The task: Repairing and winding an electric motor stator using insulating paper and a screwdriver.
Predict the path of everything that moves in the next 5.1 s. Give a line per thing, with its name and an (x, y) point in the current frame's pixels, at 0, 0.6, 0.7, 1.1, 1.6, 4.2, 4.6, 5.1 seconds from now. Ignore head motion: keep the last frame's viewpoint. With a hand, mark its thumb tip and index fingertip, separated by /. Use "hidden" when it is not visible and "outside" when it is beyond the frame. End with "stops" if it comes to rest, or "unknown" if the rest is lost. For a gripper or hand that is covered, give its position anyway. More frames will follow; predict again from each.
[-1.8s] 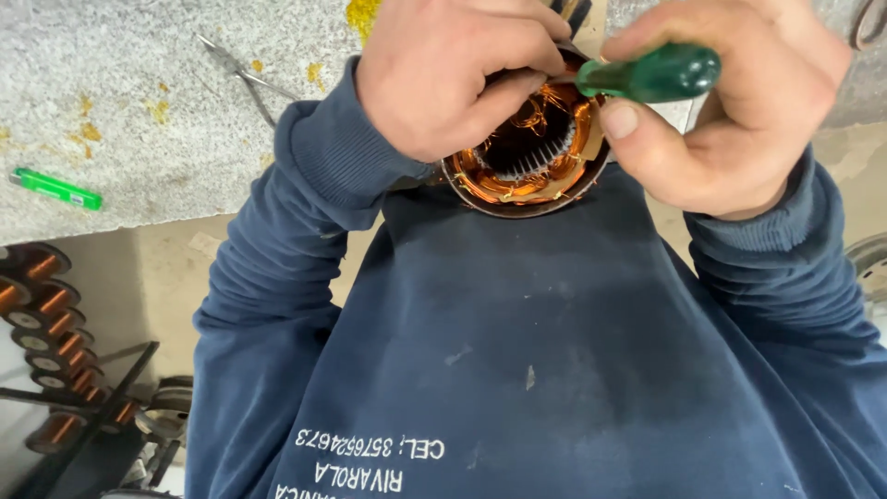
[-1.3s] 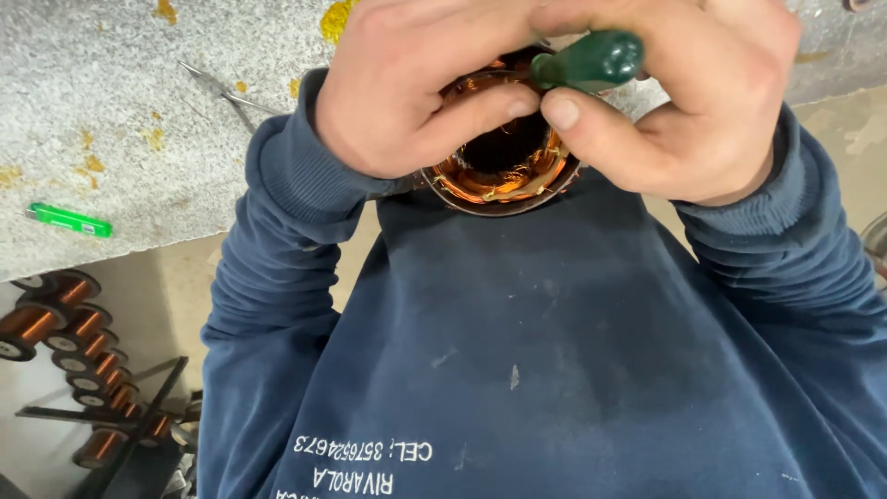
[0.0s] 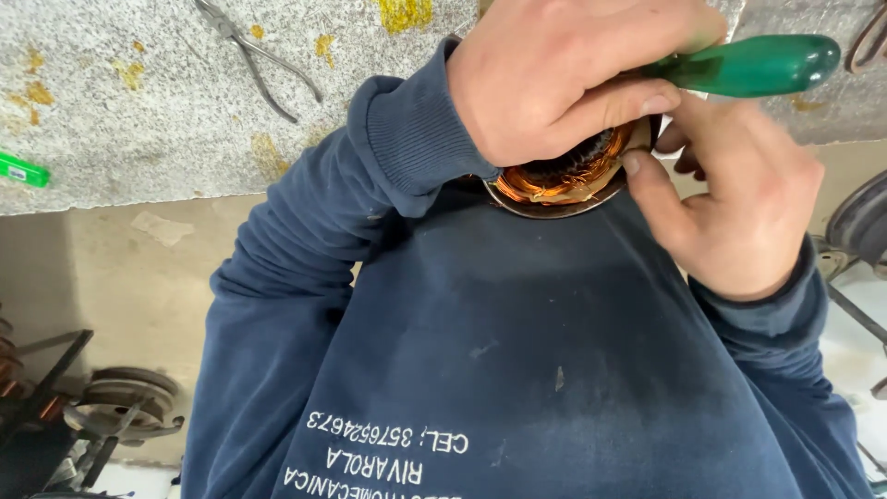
green-handled screwdriver: (679, 69) (695, 79) (704, 79) (650, 52) (697, 73) hidden hidden hidden
motor stator with copper windings: (565, 146) (582, 147) (602, 148) (620, 132) (629, 156) (609, 185) (615, 183) (610, 189)
left hand: (639, 95)/(692, 36) (652, 111)/(715, 52) (667, 116)/(718, 61) (635, 87)/(674, 48) (670, 101)/(706, 75) (624, 136)/(648, 107) (623, 129)/(631, 104) (622, 129)/(623, 110)
right hand: (639, 149)/(664, 96) (634, 139)/(660, 121) (649, 148)/(672, 139) (637, 134)/(679, 127) (680, 136)/(696, 135) (640, 138)/(643, 109) (676, 147)/(657, 106) (671, 156)/(647, 116)

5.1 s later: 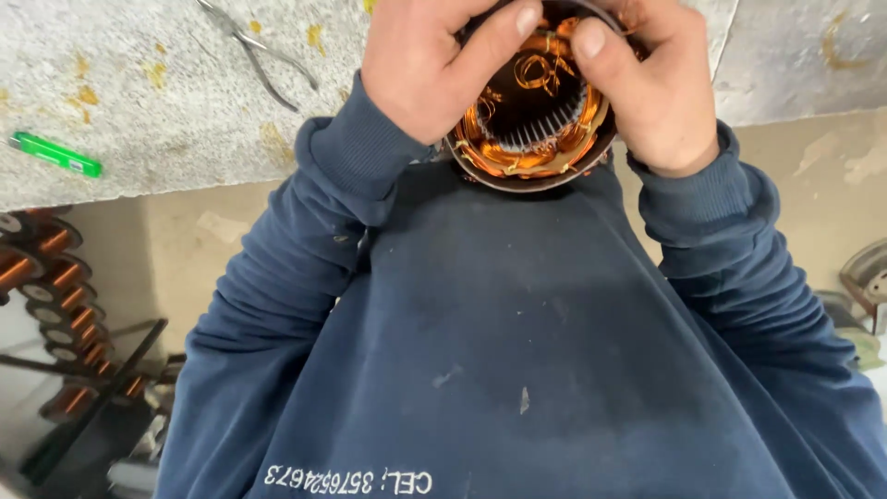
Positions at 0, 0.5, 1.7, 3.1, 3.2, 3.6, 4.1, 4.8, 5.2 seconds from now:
motor stator with copper windings: (531, 97) (524, 101) (530, 96) (543, 87) (535, 91) (543, 87) (547, 81) (519, 69) (517, 98)
left hand: (527, 16)/outside (526, 32)/(522, 2) (528, 18)/outside (486, 49)/outside (473, 80)/outside (487, 133)/(423, 26) (518, 151)/(435, 21) (469, 131)/(416, 14) (460, 59)/outside
right hand: (586, 39)/(564, 0) (559, 43)/(546, 8) (562, 32)/(556, 23) (605, 74)/outside (606, 114)/outside (591, 141)/outside (558, 159)/outside (572, 113)/outside (576, 77)/outside

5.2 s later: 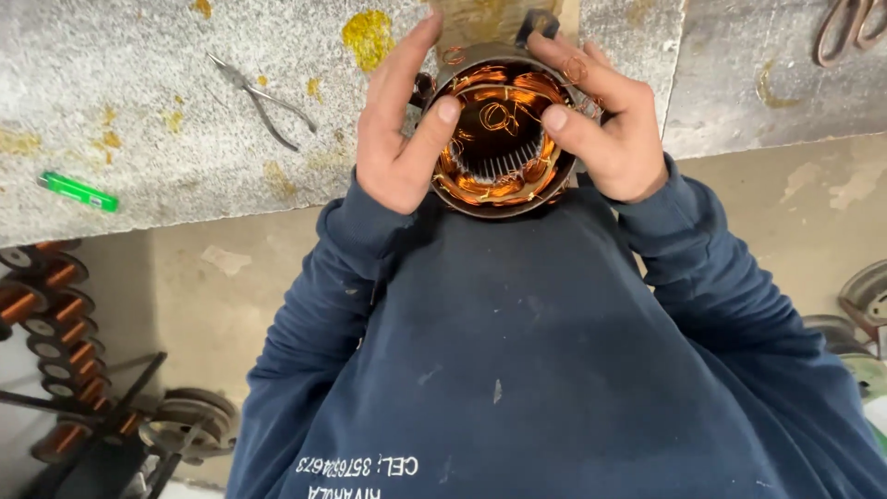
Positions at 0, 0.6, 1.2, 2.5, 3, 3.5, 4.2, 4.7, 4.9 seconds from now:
motor stator with copper windings: (500, 136) (528, 136) (543, 131) (512, 140) (520, 142) (515, 120) (497, 130) (509, 127) (525, 120)
left hand: (451, 107)/(425, 36) (486, 78)/(484, 27) (471, 104)/(463, 23) (466, 77)/(468, 40) (446, 83)/(460, 75) (443, 86)/(457, 72) (427, 135)/(425, 116) (421, 129)/(413, 113) (417, 127)/(407, 101)
right hand: (548, 118)/(539, 45) (516, 75)/(515, 30) (503, 101)/(499, 48) (516, 93)/(505, 76) (532, 93)/(508, 76) (522, 87)/(514, 69) (560, 122)/(565, 101) (490, 148)/(480, 107) (488, 137)/(474, 112)

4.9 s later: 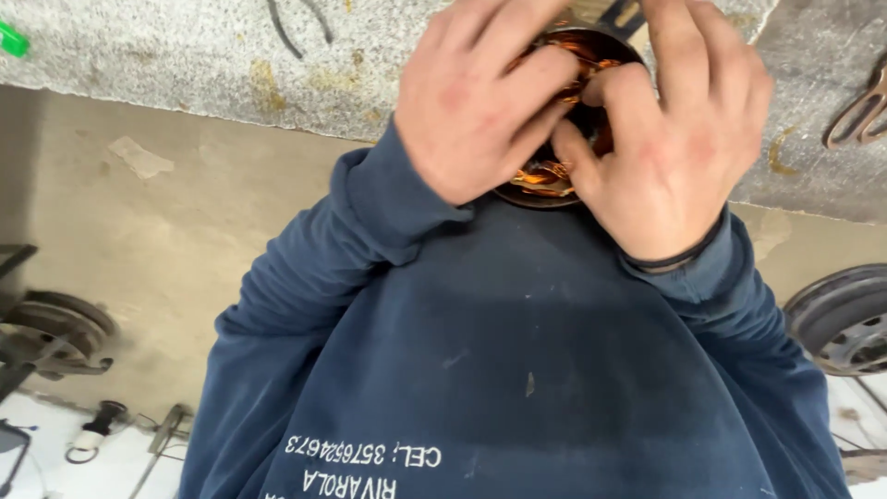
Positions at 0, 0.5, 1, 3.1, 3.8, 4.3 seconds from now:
motor stator with copper windings: (568, 118) (569, 135) (555, 112) outside outside (451, 14)
slim dark metal blade tool: hidden hidden hidden hidden (738, 46) outside
left hand: (545, 100)/(562, 68) (547, 115)/(570, 88) (554, 119)/(577, 102) unknown
right hand: (598, 137)/(614, 108) (680, 103)/(678, 79) (686, 160)/(701, 148) (538, 180)/(558, 159) (706, 65)/(741, 14) outside

